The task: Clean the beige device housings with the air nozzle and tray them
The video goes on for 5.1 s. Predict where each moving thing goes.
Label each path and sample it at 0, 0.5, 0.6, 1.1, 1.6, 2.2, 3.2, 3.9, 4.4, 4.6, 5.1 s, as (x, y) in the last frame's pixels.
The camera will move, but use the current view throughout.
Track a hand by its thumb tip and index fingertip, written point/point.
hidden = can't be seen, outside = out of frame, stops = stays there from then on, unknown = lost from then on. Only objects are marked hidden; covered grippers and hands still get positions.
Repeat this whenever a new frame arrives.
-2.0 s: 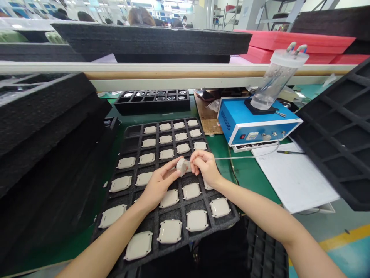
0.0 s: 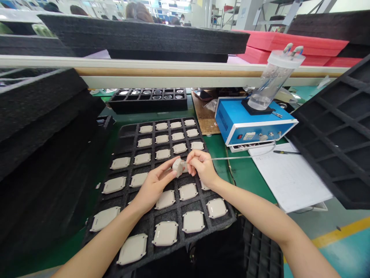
left hand: (179, 170)/(180, 158) (178, 170)/(179, 158) (178, 170)/(179, 158) (178, 171)/(180, 158) (179, 170)/(180, 158) (179, 171)/(180, 158) (179, 170)/(180, 158) (178, 171)/(180, 158) (178, 170)/(180, 158) (167, 164)/(176, 161) unknown

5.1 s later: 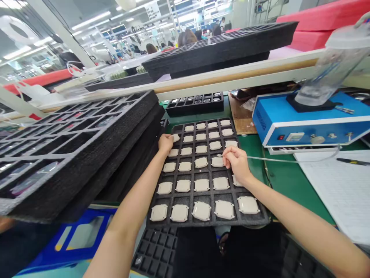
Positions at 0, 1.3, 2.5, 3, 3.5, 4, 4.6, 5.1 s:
beige device housing: hidden hidden (166, 208) (213, 157) (204, 157) (211, 161) (203, 157) (210, 159)

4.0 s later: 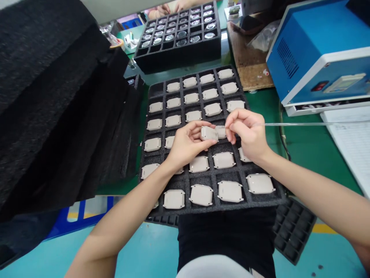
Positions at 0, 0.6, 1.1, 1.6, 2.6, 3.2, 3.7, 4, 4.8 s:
beige device housing: (209, 134) (197, 129) (208, 131) (210, 132) stops
left hand: (219, 142)/(213, 126) (196, 119)/(204, 113) (212, 137)/(211, 119) (214, 142)/(213, 120) (216, 143)/(216, 121) (216, 140)/(213, 122) stops

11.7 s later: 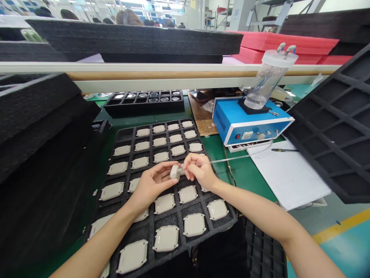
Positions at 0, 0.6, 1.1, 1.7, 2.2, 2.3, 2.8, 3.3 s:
beige device housing: (175, 172) (175, 172) (175, 172) (175, 173) (176, 172) (174, 171) (126, 139) (125, 135)
left hand: (179, 179)/(177, 164) (179, 179)/(177, 164) (179, 179)/(177, 165) (179, 179)/(177, 164) (178, 179)/(177, 164) (178, 177)/(176, 163) (131, 134)/(132, 132) (125, 130)/(119, 129)

